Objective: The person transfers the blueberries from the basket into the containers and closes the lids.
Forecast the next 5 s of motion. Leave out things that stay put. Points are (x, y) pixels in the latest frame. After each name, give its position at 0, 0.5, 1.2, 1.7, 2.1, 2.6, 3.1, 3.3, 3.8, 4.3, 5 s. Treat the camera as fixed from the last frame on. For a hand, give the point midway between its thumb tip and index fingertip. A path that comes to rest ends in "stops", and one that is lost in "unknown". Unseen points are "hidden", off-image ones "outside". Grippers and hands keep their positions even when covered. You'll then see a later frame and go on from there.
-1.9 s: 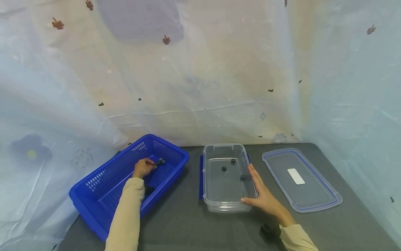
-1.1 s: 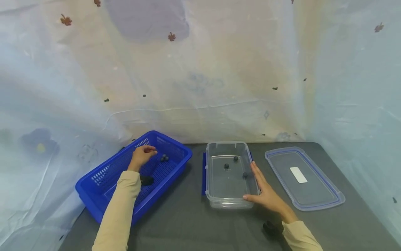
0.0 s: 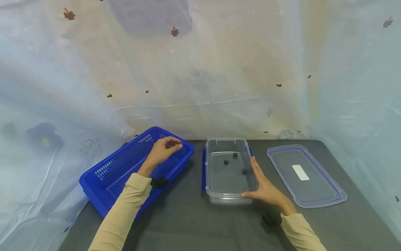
blueberry: (181, 144) (205, 147) (229, 147) (237, 158) (238, 164) (239, 169) stops
left hand: (178, 145) (202, 148) (227, 148) (235, 158) (236, 166) (236, 168) (239, 157) (239, 150) (225, 138) (197, 127) (168, 131)

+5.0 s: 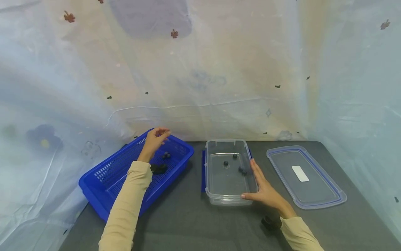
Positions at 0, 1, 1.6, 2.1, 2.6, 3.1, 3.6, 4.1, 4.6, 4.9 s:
blueberry: (164, 156) (164, 156) (165, 157) (165, 157) (163, 152) (164, 137) (181, 130) (206, 130) (229, 134) (234, 143)
left hand: (167, 132) (159, 154) (160, 159) (160, 159) (159, 152) (160, 137) (177, 131) (202, 130) (226, 135) (232, 143)

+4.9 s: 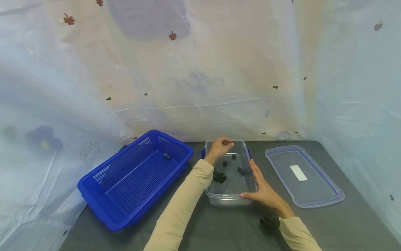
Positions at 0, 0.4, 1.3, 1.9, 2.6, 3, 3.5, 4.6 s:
blueberry: (233, 143) (238, 156) (240, 163) stops
left hand: (231, 144) (235, 157) (235, 164) (233, 148) (221, 134) (205, 130) (174, 126) (160, 154)

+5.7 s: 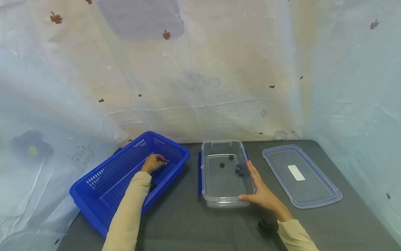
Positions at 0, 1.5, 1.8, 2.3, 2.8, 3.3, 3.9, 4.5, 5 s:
blueberry: (167, 161) (165, 143) (167, 136) (187, 132) (211, 133) (228, 140) (235, 153) (235, 165) (234, 167)
left hand: (162, 163) (161, 144) (164, 136) (185, 133) (209, 134) (227, 140) (232, 153) (232, 165) (233, 166)

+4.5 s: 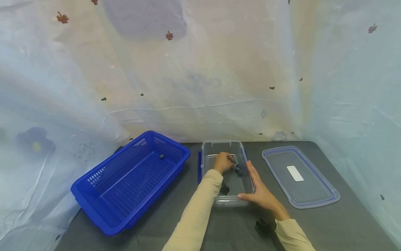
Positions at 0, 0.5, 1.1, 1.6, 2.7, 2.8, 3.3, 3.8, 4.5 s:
left hand: (232, 164) (232, 165) (233, 153) (223, 136) (168, 135) (165, 136) (153, 147) (157, 155) (159, 159)

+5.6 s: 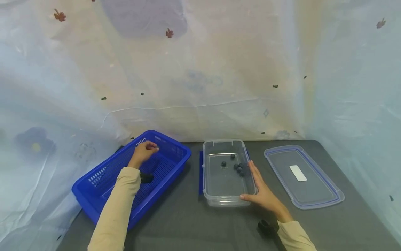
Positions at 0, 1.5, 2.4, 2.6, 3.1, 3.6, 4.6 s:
blueberry: (157, 147) (207, 133) (232, 143) (233, 148) (233, 155) (235, 160) hidden
left hand: (154, 149) (204, 135) (229, 144) (230, 148) (231, 157) (232, 161) (247, 141)

